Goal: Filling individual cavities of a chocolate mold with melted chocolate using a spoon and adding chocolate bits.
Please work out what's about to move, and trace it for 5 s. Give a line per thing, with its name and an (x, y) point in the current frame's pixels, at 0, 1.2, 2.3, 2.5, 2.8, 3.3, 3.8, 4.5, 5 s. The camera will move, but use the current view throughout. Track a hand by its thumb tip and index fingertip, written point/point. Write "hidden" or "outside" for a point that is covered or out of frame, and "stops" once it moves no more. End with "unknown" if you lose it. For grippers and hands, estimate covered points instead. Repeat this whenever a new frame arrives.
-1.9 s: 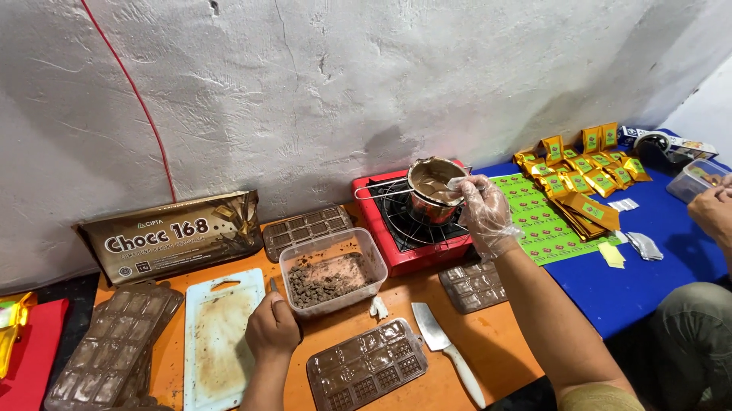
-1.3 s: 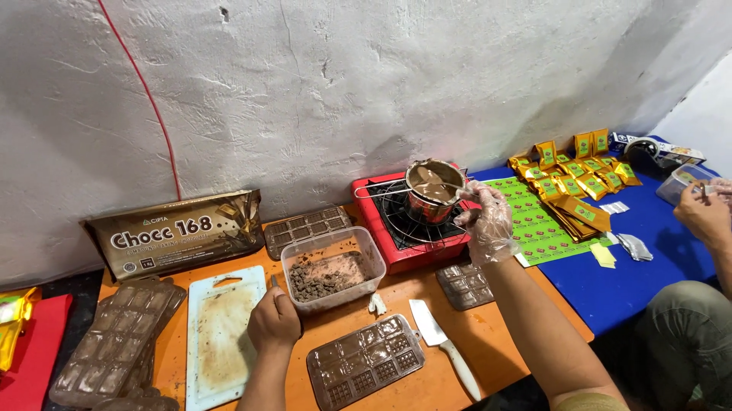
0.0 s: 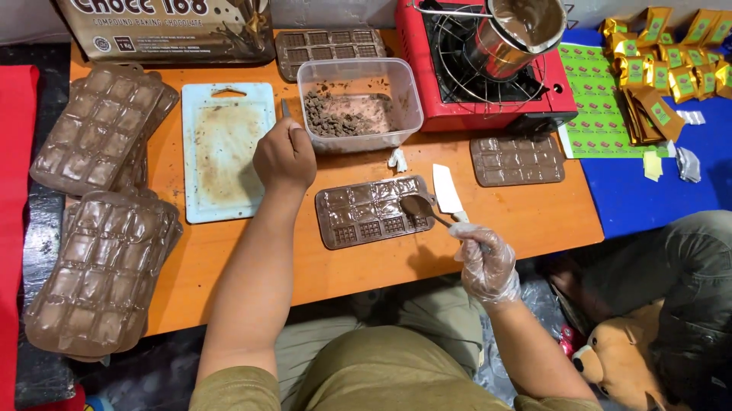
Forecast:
right hand: (467, 237)/(458, 237) (475, 238)/(465, 238) (476, 241)/(467, 239) (477, 240)/(467, 238) (490, 244)/(479, 238) (456, 247)/(454, 247) (458, 249)/(455, 249) (467, 242)/(465, 239) (460, 239)/(459, 238)

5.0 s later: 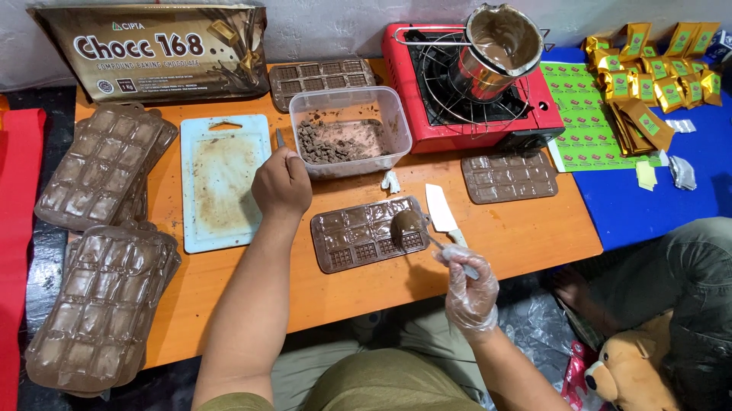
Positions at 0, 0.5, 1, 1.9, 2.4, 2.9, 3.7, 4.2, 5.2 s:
chocolate-coated metal spoon: (430, 236) (440, 235) (443, 233) (445, 245) (442, 240) (434, 240) (440, 244) (443, 235) (437, 233)
right hand: (453, 259)/(452, 257) (461, 259)/(460, 258) (466, 256)/(466, 256) (469, 269)/(466, 272) (468, 267)/(459, 264) (459, 265)/(455, 265) (466, 273)/(461, 271) (482, 259)/(469, 251) (492, 235)/(480, 236)

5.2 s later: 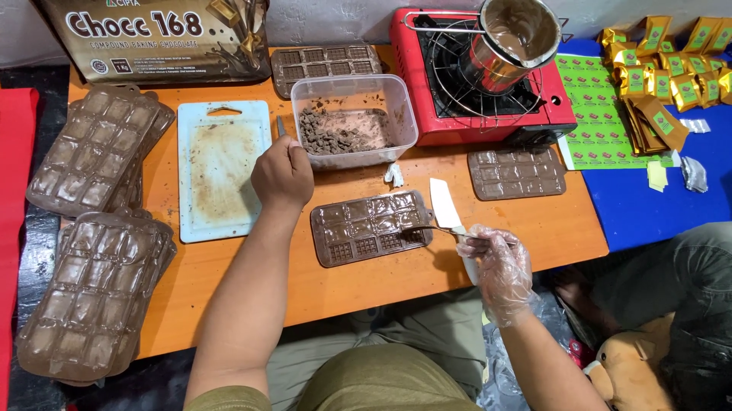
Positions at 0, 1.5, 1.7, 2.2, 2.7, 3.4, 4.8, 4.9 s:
chocolate-coated metal spoon: (440, 229) (441, 231) (439, 229) (439, 229) (442, 231) (442, 231) (450, 230) (457, 232)
right hand: (496, 234)/(484, 234) (498, 244)/(490, 243) (491, 236)/(486, 236) (491, 234)/(487, 236) (498, 239)/(491, 241) (495, 236)/(487, 237) (508, 241)/(492, 244) (513, 243)/(497, 243)

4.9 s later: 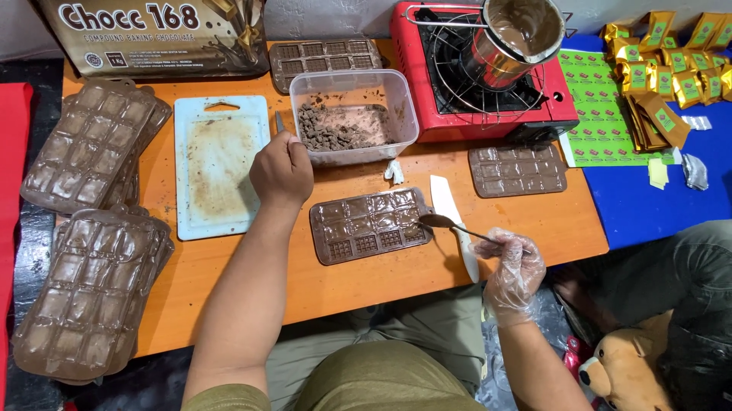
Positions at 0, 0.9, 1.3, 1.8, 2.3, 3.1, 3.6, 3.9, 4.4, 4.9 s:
chocolate-coated metal spoon: (459, 228) (439, 233) (441, 240) (454, 241) (448, 242) (461, 240) (458, 244) (458, 241) stops
right hand: (514, 239)/(498, 240) (490, 253)/(484, 252) (484, 264)/(483, 263) (489, 266)/(484, 268) (482, 264)/(482, 265) (502, 262)/(498, 263) (502, 262)/(500, 267) (501, 259)/(501, 265) (498, 260)/(501, 265) (493, 258)/(496, 264)

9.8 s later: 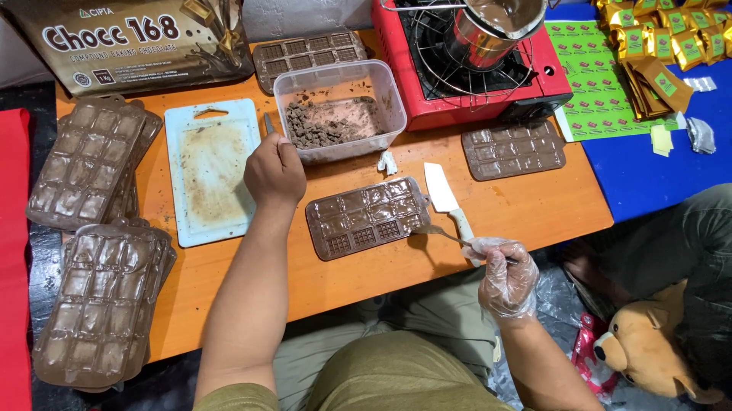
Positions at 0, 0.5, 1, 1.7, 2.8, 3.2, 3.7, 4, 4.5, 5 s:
chocolate-coated metal spoon: (448, 236) (447, 236) (449, 236) (447, 234) (466, 224) (484, 192) outside outside outside outside
right hand: (494, 250)/(495, 256) (493, 250)/(492, 255) (494, 253)/(494, 259) (491, 251)/(494, 255) (528, 229)/(514, 228) (543, 181)/(528, 181) outside outside outside outside

